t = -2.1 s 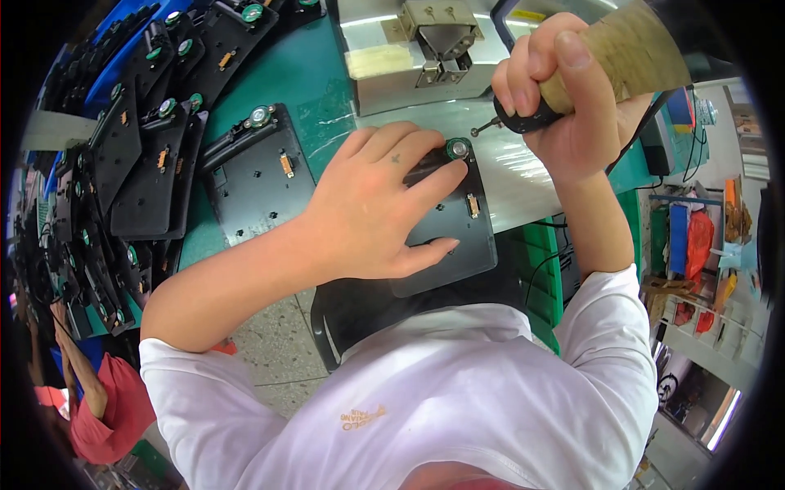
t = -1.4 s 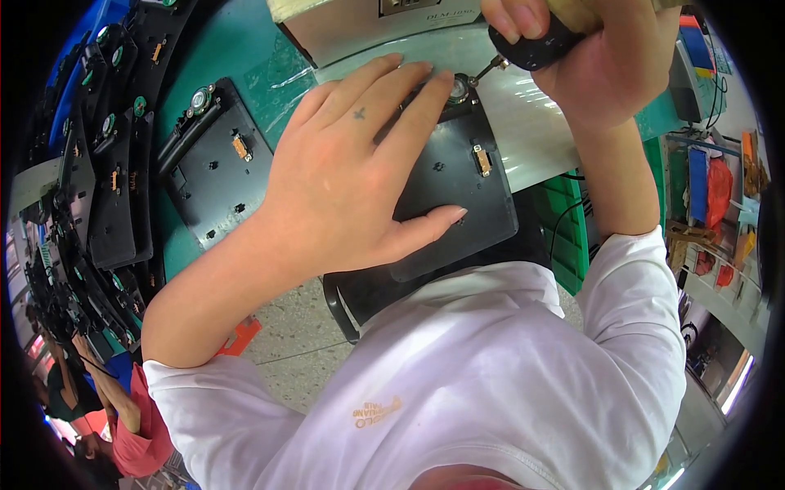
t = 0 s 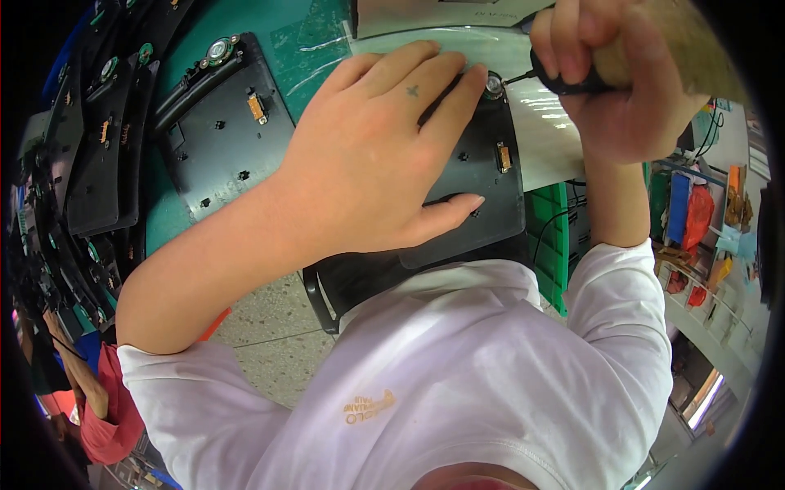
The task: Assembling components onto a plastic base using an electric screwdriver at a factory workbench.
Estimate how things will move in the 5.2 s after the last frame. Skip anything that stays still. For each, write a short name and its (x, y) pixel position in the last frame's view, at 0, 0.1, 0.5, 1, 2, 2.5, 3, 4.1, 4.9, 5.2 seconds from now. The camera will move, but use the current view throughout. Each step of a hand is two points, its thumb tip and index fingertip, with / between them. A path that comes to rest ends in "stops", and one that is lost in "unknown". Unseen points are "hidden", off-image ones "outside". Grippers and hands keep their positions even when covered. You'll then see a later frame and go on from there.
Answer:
left hand: (465, 190)/(478, 74) (464, 190)/(478, 74) (457, 187)/(475, 70) (451, 154)/(459, 29) (428, 123)/(452, 27) (433, 128)/(460, 33) (444, 147)/(466, 70) (446, 154)/(466, 75) (441, 156)/(472, 82) (450, 145)/(473, 85)
right hand: outside/(594, 33) (632, 4)/(591, 33) (667, 14)/(628, 3) unknown

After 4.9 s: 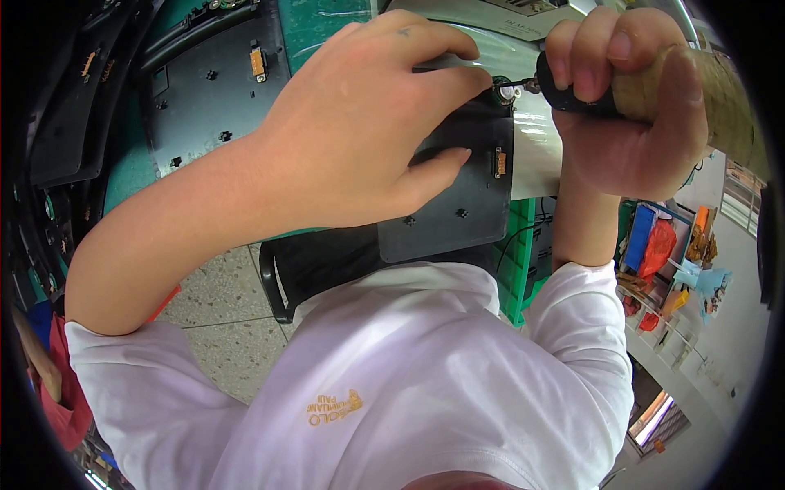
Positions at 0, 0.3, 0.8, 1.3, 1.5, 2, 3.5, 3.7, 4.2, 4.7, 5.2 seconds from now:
electric screwdriver with taped grip: (726, 104) (729, 108) (733, 132) (733, 137) (736, 141) (618, 81) (673, 74) (664, 73) (692, 129) (698, 153) (679, 136)
small silver screw: (498, 85) (497, 82) (474, 99) (484, 104) (483, 106) (551, 97) (478, 75) (489, 71) (470, 68) (473, 92) (544, 117)
left hand: (436, 149)/(484, 82) (448, 140)/(485, 85) (433, 101)/(453, 83) (450, 111)/(448, 94) (451, 111)/(452, 93) (431, 121)/(477, 60) (474, 84)/(473, 70) (474, 72)/(477, 62) (470, 69)/(464, 61) (464, 92)/(465, 92) (475, 98)/(489, 77)
right hand: (692, 70)/(623, 54) (686, 80)/(608, 55) (703, 120)/(608, 76) (707, 84)/(632, 61) (699, 80)/(627, 64) outside/(638, 19) unknown

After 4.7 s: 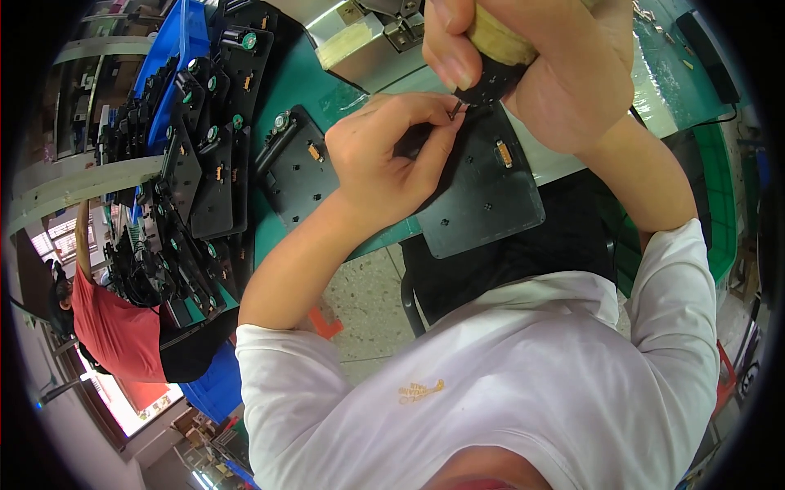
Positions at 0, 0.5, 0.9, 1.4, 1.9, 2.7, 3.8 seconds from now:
electric screwdriver with taped grip: (509, 34) (496, 42) (494, 41) (512, 33) (543, 10) (530, 8) (538, 4)
left hand: (450, 118)/(441, 120) (454, 119)/(442, 102) (456, 120)/(449, 99) (458, 118)/(449, 107) (461, 121)/(449, 109) (463, 124)/(445, 119) (459, 126)/(458, 100)
right hand: outside outside outside outside outside/(443, 20) (417, 22)/(437, 33) (415, 3)/(438, 29)

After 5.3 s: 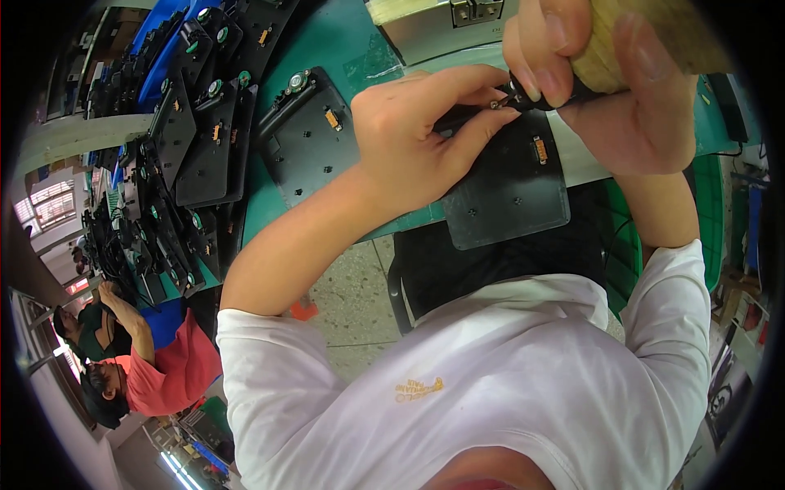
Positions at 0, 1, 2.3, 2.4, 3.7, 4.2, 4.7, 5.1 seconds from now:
electric screwdriver with taped grip: (675, 34) outside outside outside hidden hidden hidden hidden
black plastic base plate: (503, 171) (496, 171) (516, 189) (512, 192) (459, 171) hidden hidden hidden
small silver screw: (494, 104) (480, 93) (483, 87) hidden hidden hidden hidden hidden
left hand: (502, 114)/(493, 74) (494, 122)/(488, 48) (520, 115)/(501, 34) (512, 120)/(497, 38) (461, 255)/(461, 270) (505, 211)/(490, 183) (434, 165)/(421, 146) (359, 255)/(326, 257)
right hand: (658, 31)/(559, 22) outside outside/(527, 7) (520, 10)/(517, 7) (677, 63)/(682, 45) (681, 69)/(688, 56) (677, 53)/(687, 39) (675, 54)/(689, 40)

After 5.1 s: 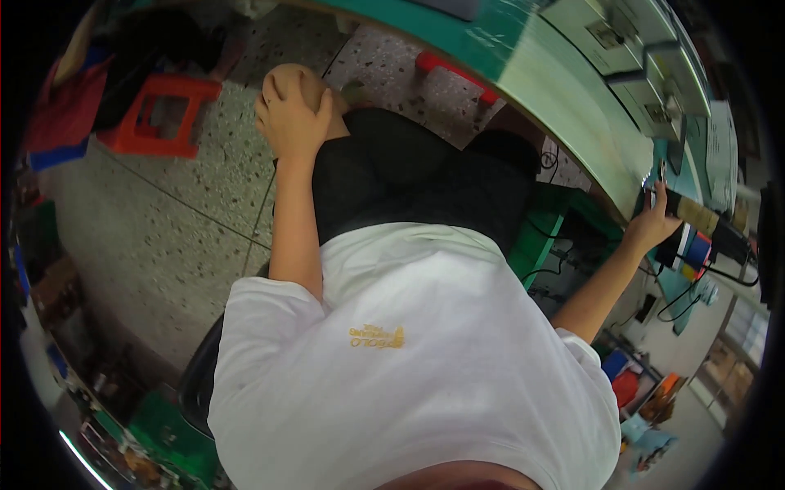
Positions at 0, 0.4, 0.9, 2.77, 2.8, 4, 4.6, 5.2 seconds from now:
black plastic base plate: hidden hidden hidden hidden hidden (308, 67) (411, 170) (330, 190)
left hand: (326, 92)/(300, 70) (318, 90)/(293, 69) (337, 80)/(317, 60) (293, 155)/(294, 161) (293, 157)/(294, 162) (247, 165)/(233, 172) (299, 330)/(296, 288) (241, 276)/(285, 157)
right hand: (660, 184)/(675, 189) (664, 199)/(679, 217) (370, 115)/(367, 103) (401, 9)/outside (404, 9)/outside (333, 69)/(301, 68) (474, 327)/(381, 248) (418, 244)/(412, 227)

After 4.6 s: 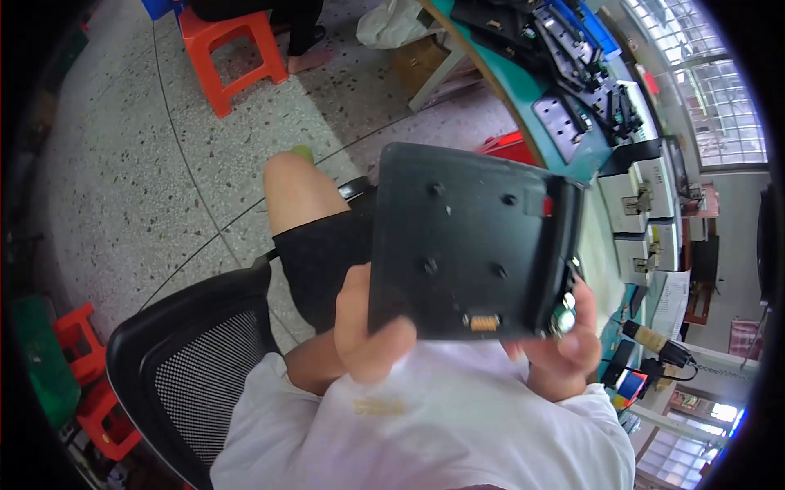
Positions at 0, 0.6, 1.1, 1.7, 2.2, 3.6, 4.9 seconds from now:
black plastic base plate: (476, 243) (408, 232) (450, 254) (447, 266) (450, 277) (441, 250) (445, 246)
left hand: (407, 324)/(433, 277) (324, 240)/(435, 168) (392, 229)/(487, 208) (365, 207)/(495, 206) (367, 206)/(508, 229) (386, 192)/(473, 206) (371, 192)/(481, 201)
right hand: (562, 350)/(554, 265) (479, 298)/(472, 285) (539, 238)/(557, 210) (525, 209)/(570, 168) (524, 196)/(557, 167) (465, 308)/(477, 275) (659, 265)/(658, 259)

